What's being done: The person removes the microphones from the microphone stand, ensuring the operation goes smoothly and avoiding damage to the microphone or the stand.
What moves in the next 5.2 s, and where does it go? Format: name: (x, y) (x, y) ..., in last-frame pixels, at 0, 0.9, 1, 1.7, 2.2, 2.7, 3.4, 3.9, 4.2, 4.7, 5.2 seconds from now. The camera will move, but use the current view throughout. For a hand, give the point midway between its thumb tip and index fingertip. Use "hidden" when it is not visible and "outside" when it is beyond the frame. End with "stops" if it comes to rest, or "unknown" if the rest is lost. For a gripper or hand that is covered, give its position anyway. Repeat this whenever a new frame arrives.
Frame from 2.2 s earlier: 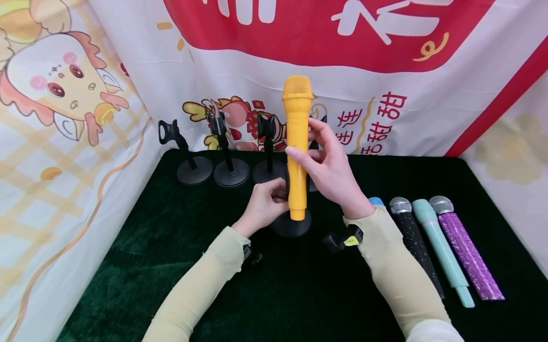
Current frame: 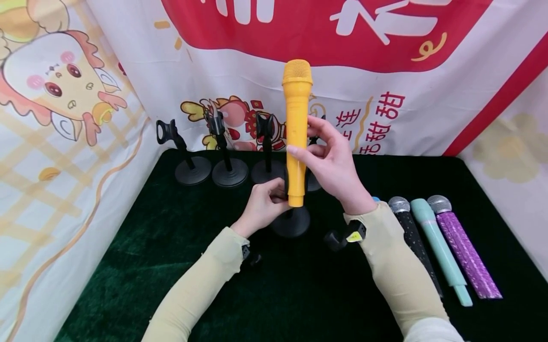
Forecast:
yellow microphone: (296, 132) (295, 126) (295, 126) (297, 121) (297, 117) (298, 112) (298, 114) (301, 108) (331, 92) (351, 108) (356, 144)
right hand: (291, 133) (290, 127) (290, 127) (291, 122) (292, 116) (292, 111) (292, 110) (295, 104) (323, 87) (344, 105) (349, 140)

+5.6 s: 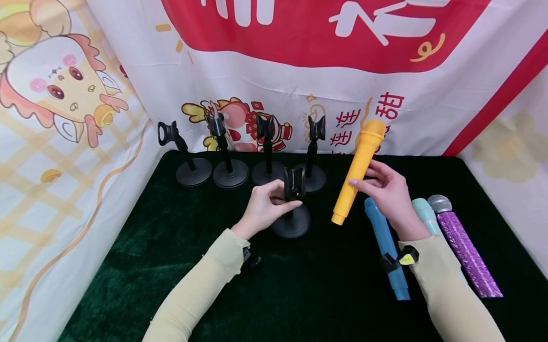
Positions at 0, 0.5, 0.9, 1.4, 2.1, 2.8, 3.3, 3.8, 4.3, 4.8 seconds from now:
yellow microphone: (359, 171) (352, 212) (353, 236) (355, 240) (357, 246) stops
right hand: (353, 168) (350, 201) (348, 223) (352, 228) (338, 190) (292, 177) stops

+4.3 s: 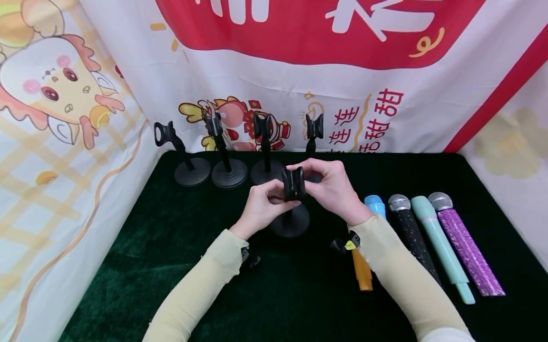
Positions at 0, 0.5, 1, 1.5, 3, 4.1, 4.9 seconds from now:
black microphone stand with round base: (292, 207) (291, 207) (291, 208) (291, 208) (290, 209) (291, 209) (326, 181)
left hand: (291, 195) (291, 195) (290, 196) (290, 196) (290, 196) (283, 198) (271, 192)
right hand: (286, 177) (287, 178) (286, 180) (286, 182) (287, 182) (286, 193) (326, 165)

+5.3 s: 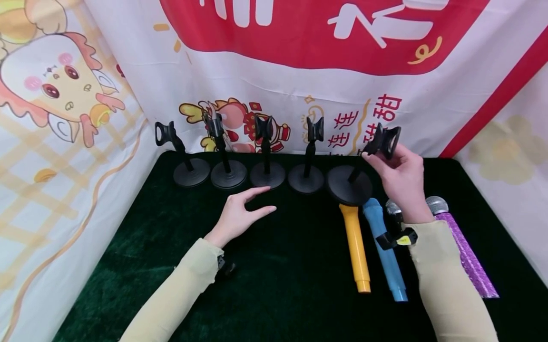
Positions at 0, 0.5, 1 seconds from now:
black microphone stand with round base: (360, 168) (373, 155) hidden
right hand: (362, 151) (374, 139) unknown

